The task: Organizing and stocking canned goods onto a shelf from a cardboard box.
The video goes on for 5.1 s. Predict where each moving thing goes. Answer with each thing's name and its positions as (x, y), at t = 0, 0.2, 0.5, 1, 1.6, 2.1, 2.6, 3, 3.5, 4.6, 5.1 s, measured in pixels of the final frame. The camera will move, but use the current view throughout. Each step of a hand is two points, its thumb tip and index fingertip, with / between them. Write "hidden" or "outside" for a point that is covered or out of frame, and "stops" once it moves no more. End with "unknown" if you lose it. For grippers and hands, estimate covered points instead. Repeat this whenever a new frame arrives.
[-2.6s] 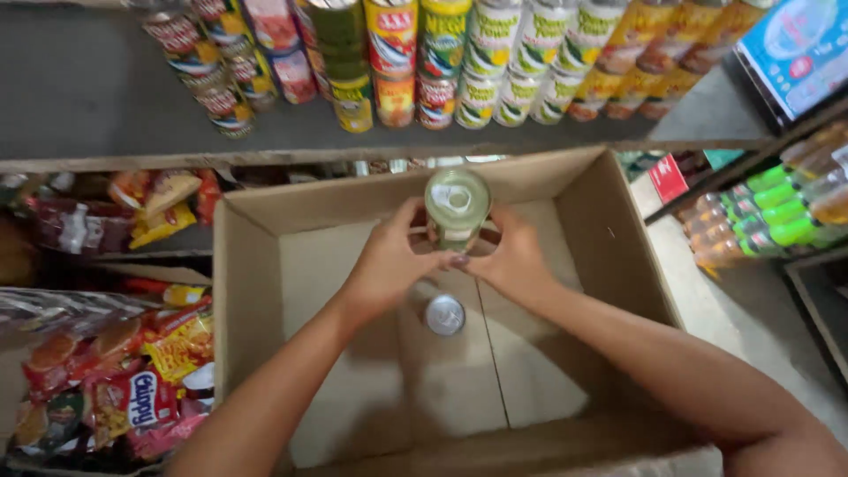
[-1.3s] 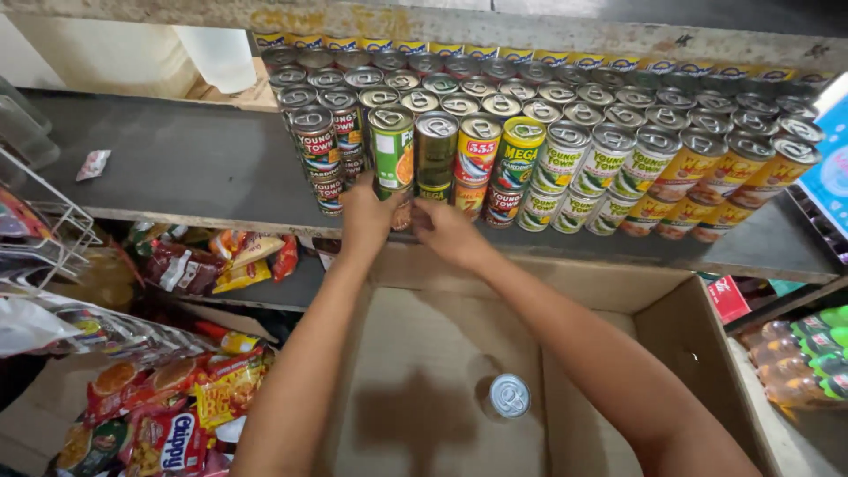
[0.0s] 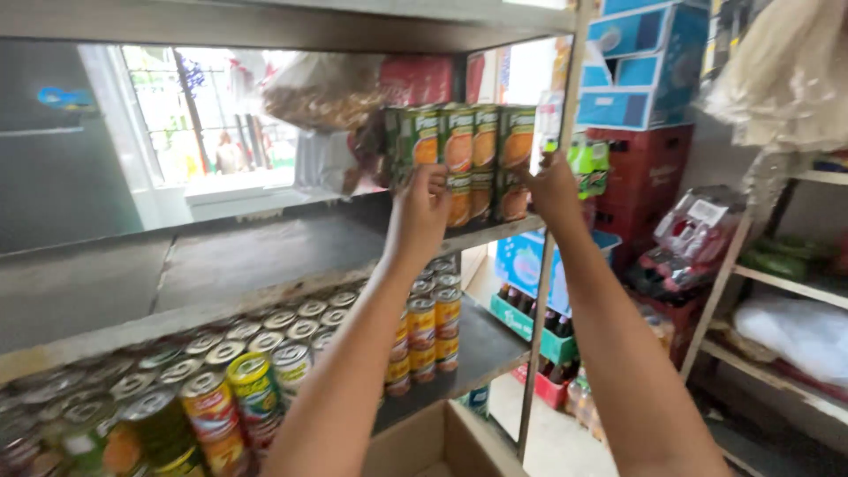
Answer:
stack of two green Fresca tuna cans: (515, 162) (511, 159) (514, 149) (487, 166) (65, 471) outside outside (29, 473) outside outside outside
left hand: (450, 189)/(446, 172) (515, 172)/(508, 167) (521, 167)/(504, 170) (499, 162)/(459, 145) outside/(46, 472) outside outside outside outside outside/(208, 434) (413, 170)/(387, 147)
right hand: (517, 165)/(544, 152) (510, 171)/(528, 164) (516, 163)/(521, 166) (491, 174)/(499, 164) outside/(111, 455) outside/(72, 470) outside outside outside (341, 377)/(327, 350) (449, 165)/(478, 157)

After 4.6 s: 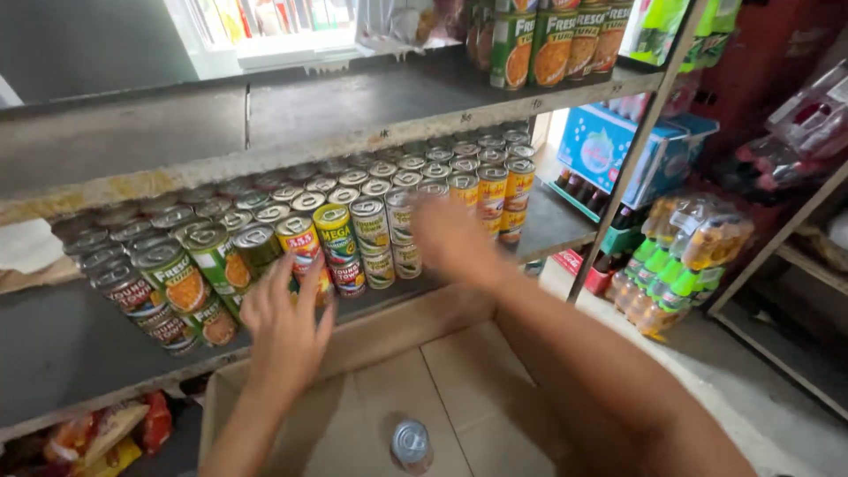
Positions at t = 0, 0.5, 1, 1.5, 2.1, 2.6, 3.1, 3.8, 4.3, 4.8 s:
green Fresca tuna can with blue stripe: hidden outside outside outside (427, 279) (355, 457) (384, 456) stops
green Fresca tuna can: (511, 50) (511, 50) (516, 56) (518, 60) (429, 394) outside outside stops
green Fresca tuna can: hidden outside outside outside (513, 230) (420, 401) (436, 416) stops
green Fresca tuna can: (553, 48) (553, 48) (558, 46) (558, 50) (528, 344) (476, 476) outside stops
left hand: (331, 311)/(315, 262) (513, 9)/outside (538, 8)/(498, 16) (529, 2)/outside (433, 343)/(411, 293) outside (387, 390)/(375, 370) outside outside outside
right hand: (424, 231)/(411, 205) (552, 7)/outside (549, 12)/(590, 2) (547, 7)/(575, 3) (520, 300)/(494, 262) (450, 444)/(458, 428) (481, 353)/(486, 344) outside outside outside

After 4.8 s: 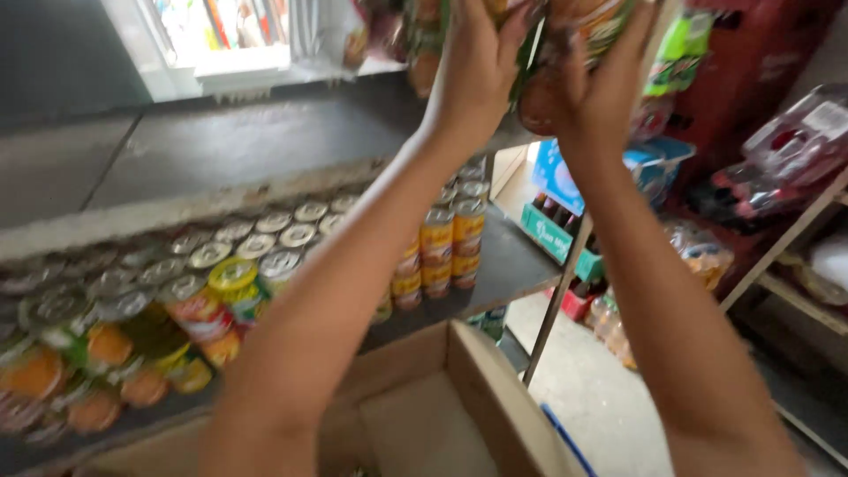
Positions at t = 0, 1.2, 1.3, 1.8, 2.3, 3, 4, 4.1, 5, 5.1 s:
green Fresca tuna can: (501, 13) outside outside outside outside outside (433, 263) (432, 261) (439, 258) (439, 258)
green Fresca tuna can: (488, 86) outside outside outside stops
green Fresca tuna can: (590, 24) (359, 458) (355, 458) (353, 435) (367, 412) (436, 263) (466, 255) (466, 254) (471, 250) (472, 251)
green Fresca tuna can: (550, 95) outside outside outside stops
left hand: (516, 22)/outside outside outside outside outside outside (436, 280)/(416, 255) (442, 282)/(416, 260) (449, 284)/(419, 262) (451, 283)/(421, 261)
right hand: (574, 45)/(643, 6) outside/(397, 438) outside/(397, 437) (363, 441)/(368, 405) (368, 404)/(376, 371) (443, 274)/(466, 235) (465, 266)/(481, 238) (465, 266)/(481, 237) (467, 269)/(486, 244) (470, 271)/(486, 246)

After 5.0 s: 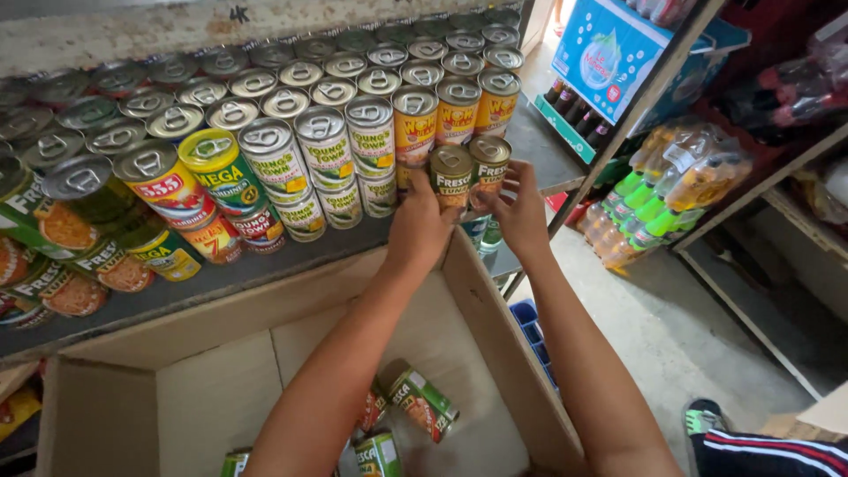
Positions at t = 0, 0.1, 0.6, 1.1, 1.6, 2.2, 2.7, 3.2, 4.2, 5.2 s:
green Fresca tuna can: (372, 404) (372, 404) (372, 404) (372, 404) (353, 408) (294, 360) (291, 355) (334, 219) (349, 194) (337, 192)
green Fresca tuna can: (450, 179) (451, 179) (441, 175) (431, 172) stops
green Fresca tuna can: (488, 170) (488, 170) (478, 167) (465, 163) stops
green Fresca tuna can: (424, 404) (424, 404) (424, 404) (424, 404) (416, 407) (370, 333) (372, 321) (385, 201) (385, 186) (387, 177)
left hand: (457, 208)/(424, 179) (459, 208)/(426, 179) (313, 372)/(296, 333) (324, 406)/(314, 392) (324, 414)/(306, 392) (291, 388)/(263, 343) (286, 377)/(267, 340) (331, 234)/(300, 191) (359, 222)/(319, 173) (352, 223)/(305, 170)
right hand: (478, 192)/(505, 164) (482, 195)/(505, 165) (411, 304)/(398, 270) (372, 427)/(385, 385) (384, 408)/(374, 376) (374, 359)/(352, 312) (387, 337)/(355, 298) (403, 218)/(360, 161) (392, 206)/(378, 160) (396, 224)/(402, 156)

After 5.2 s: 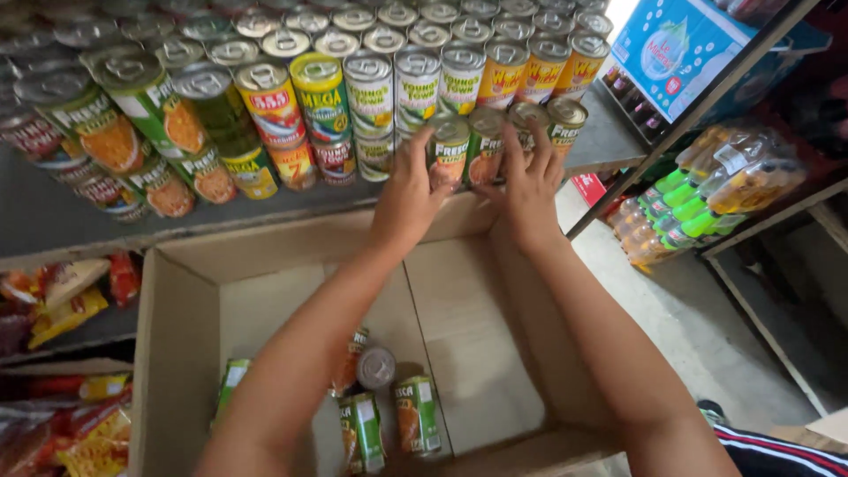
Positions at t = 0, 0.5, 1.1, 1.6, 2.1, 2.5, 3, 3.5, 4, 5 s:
green Fresca tuna can with blue stripe: (348, 362) (348, 362) (348, 362) (356, 350) (348, 350) (325, 271) (336, 284) (334, 276) (361, 177) (365, 163)
green Fresca tuna can: (417, 415) (417, 415) (417, 415) (391, 436) (392, 438) (407, 288) (409, 257) (412, 239) (404, 167) (406, 160)
small red can with silver lid: (376, 368) (376, 368) (364, 339) (343, 328) stops
left hand: (451, 181)/(426, 126) (374, 337)/(371, 301) (353, 358)/(356, 309) (369, 355)/(346, 320) (352, 347)/(344, 298) (295, 282)/(306, 243) (319, 283)/(333, 255) (326, 282)/(321, 240) (366, 192)/(338, 145) (373, 190)/(342, 147)
right hand: (481, 192)/(508, 128) (422, 376)/(411, 324) (405, 412)/(399, 362) (403, 419)/(372, 392) (419, 440)/(391, 406) (428, 303)/(397, 277) (414, 290)/(397, 247) (422, 270)/(425, 213) (401, 168)/(406, 137) (410, 185)/(414, 131)

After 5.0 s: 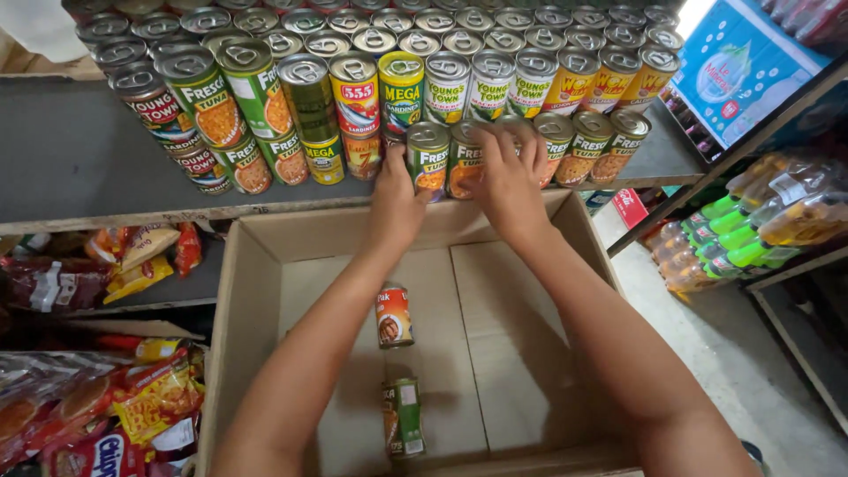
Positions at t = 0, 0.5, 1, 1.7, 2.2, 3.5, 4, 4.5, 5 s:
green Fresca tuna can: (403, 417) (403, 417) (403, 417) (403, 417) (403, 417) (398, 443) (414, 430) (401, 209) (395, 159)
green Fresca tuna can: (278, 356) (278, 356) (278, 356) (278, 356) (278, 356) (310, 373) (339, 322) (313, 176) (322, 163)
left hand: (431, 188)/(406, 146) (434, 186)/(407, 142) (435, 184)/(406, 141) (438, 181)/(407, 140) (389, 185)/(356, 145) (343, 342)/(339, 311) (349, 318)/(361, 263) (353, 183)/(328, 120) (360, 187)/(341, 138)
right hand: (468, 185)/(479, 132) (526, 162)/(538, 118) (465, 194)/(478, 141) (469, 192)/(475, 138) (543, 150)/(565, 107) (414, 429)/(377, 418) (405, 424)/(401, 392) (416, 224)/(391, 188) (405, 171)/(391, 139)

